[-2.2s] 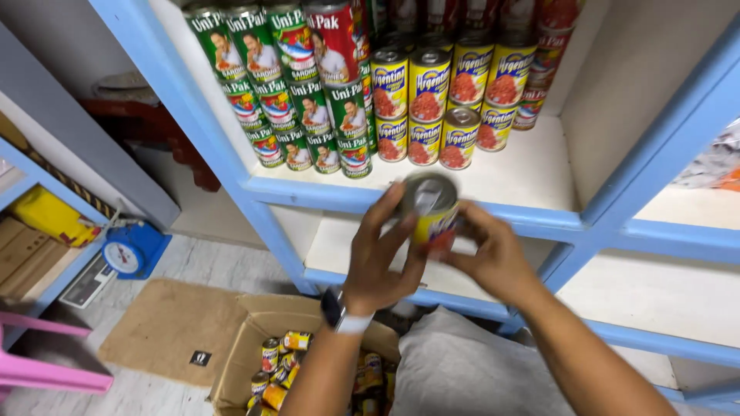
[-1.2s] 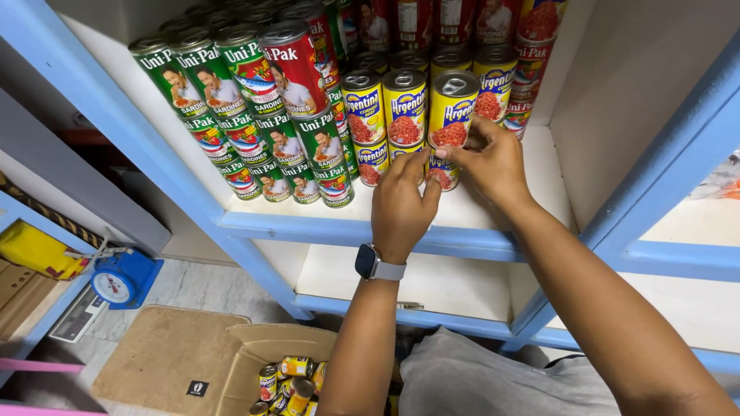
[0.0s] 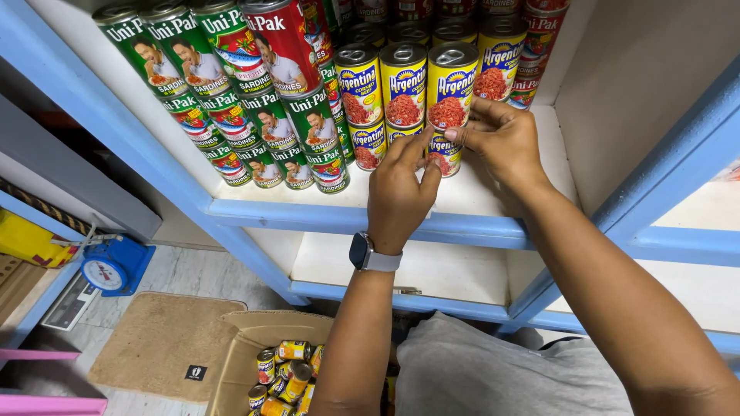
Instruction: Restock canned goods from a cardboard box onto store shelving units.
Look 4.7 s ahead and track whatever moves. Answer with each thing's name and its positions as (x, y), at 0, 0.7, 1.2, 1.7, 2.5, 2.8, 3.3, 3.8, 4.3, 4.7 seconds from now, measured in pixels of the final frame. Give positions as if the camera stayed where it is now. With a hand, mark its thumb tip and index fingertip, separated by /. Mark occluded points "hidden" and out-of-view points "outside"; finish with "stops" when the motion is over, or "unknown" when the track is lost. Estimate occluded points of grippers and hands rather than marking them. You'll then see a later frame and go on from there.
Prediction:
yellow Argentina corned beef can: (451, 87) (452, 86) (452, 86) (453, 89) (450, 87) (449, 87) (451, 87) (458, 106) stops
left hand: (437, 163)/(430, 127) (438, 163)/(432, 126) (441, 166)/(432, 125) (444, 167)/(435, 125) (443, 164)/(436, 125) (444, 165)/(436, 126) (443, 164)/(439, 135) (380, 213)/(379, 203) (345, 377)/(343, 369) outside
right hand: (449, 132)/(457, 98) (447, 150)/(455, 107) (447, 149)/(465, 112) (447, 150)/(465, 111) (448, 134)/(458, 111) (446, 134)/(457, 109) (449, 135)/(458, 110) (428, 256)/(435, 222) outside (394, 412)/(389, 400)

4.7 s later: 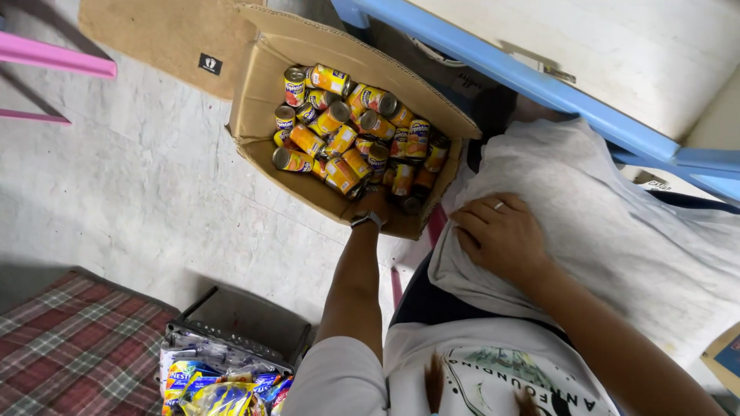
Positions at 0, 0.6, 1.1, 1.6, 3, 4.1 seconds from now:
yellow Argentina corned beef can: hidden hidden (376, 108) (392, 168) outside hidden
left hand: (383, 203)/(382, 194) (391, 118)/(379, 108) (377, 96)/(366, 102) (370, 186)/(370, 180) outside outside
right hand: (457, 229)/(453, 215) (465, 225)/(462, 211) (473, 225)/(471, 213) (465, 237)/(463, 223) unknown

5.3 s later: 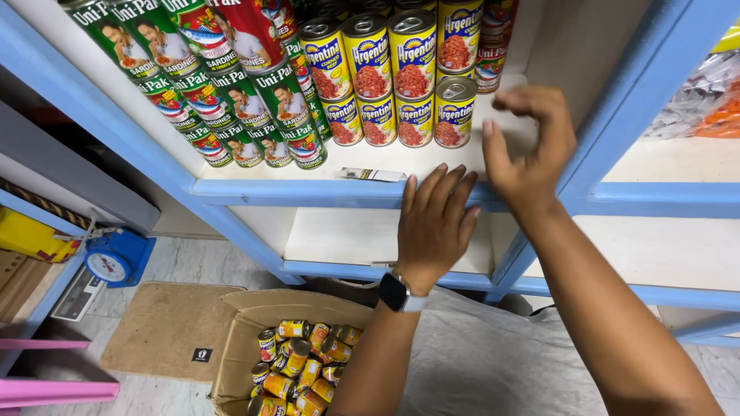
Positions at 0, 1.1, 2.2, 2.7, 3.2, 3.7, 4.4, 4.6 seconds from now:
yellow Argentina corned beef can: hidden hidden (362, 367) (374, 301) (504, 78) (464, 42) (459, 50) (457, 52)
left hand: (478, 209)/(471, 178) (375, 409)/(376, 401) (355, 371)/(350, 363) (380, 335)/(346, 306) (478, 177)/(458, 142) (480, 183)/(483, 171) (476, 187)/(480, 176) (476, 187)/(478, 175)
right hand: (483, 120)/(514, 98) (381, 383)/(381, 378) (382, 362)/(381, 355) (390, 340)/(388, 317) (469, 125)/(493, 85) (449, 79)/(482, 31) (446, 98)/(464, 60) (446, 100)/(463, 61)

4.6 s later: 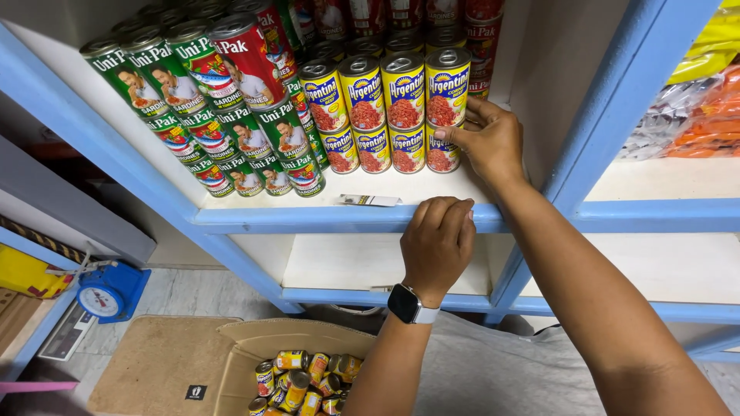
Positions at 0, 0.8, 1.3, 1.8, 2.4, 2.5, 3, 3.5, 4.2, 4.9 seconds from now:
yellow Argentina corned beef can: (446, 89) (445, 88) (446, 90) (464, 103) stops
left hand: (469, 212)/(470, 201) (470, 210)/(471, 201) (470, 213)/(472, 203) (469, 222)/(469, 217) (339, 397)/(338, 384) outside/(315, 414) outside (365, 403)/(351, 396) (367, 397)/(362, 394) (367, 395)/(361, 385)
right hand: (438, 132)/(453, 97) (445, 127)/(457, 98) (446, 128)/(459, 100) (455, 139)/(495, 93) outside/(389, 412) outside outside outside/(376, 415) outside outside

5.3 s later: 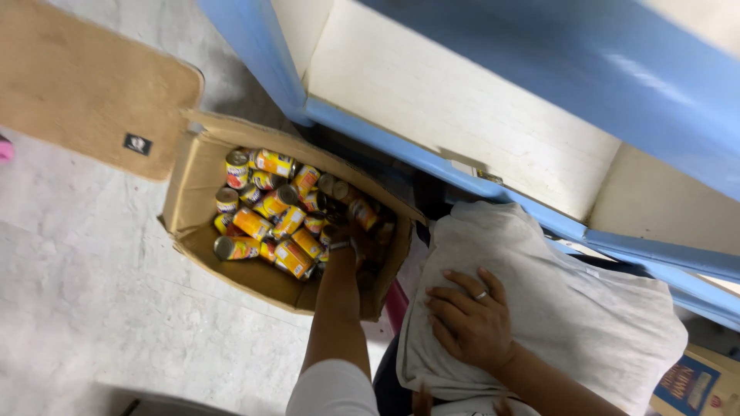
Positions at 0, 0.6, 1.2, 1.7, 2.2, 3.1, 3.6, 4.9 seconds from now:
yellow Argentina corned beef can: (363, 215) (386, 277) hidden outside outside outside outside outside
left hand: (363, 273)/(346, 253) (402, 300)/(365, 250) unknown
right hand: (431, 314)/(430, 304) (460, 331)/(457, 295) unknown

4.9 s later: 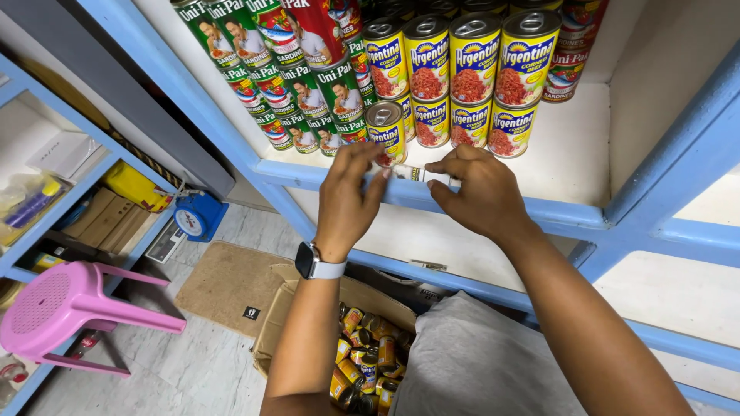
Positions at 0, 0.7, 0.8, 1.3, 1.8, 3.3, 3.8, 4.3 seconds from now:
yellow Argentina corned beef can: (386, 132) (389, 135) (389, 138) (389, 138) (389, 138) (385, 137) (392, 140) (398, 169)
small flat white carton strip: (414, 174) (416, 181) (414, 172) (530, 164) (596, 150) hidden hidden hidden
left hand: (392, 175)/(389, 153) (384, 157)/(374, 123) (387, 163)/(376, 135) (494, 186)/(501, 165) (592, 192)/(605, 178) (385, 133)/(378, 127) (386, 132)/(388, 123) (372, 267)/(369, 257)
right hand: (432, 187)/(429, 171) (418, 191)/(426, 174) (422, 183)/(430, 167) (524, 255)/(568, 213) (583, 365)/(591, 341) unknown

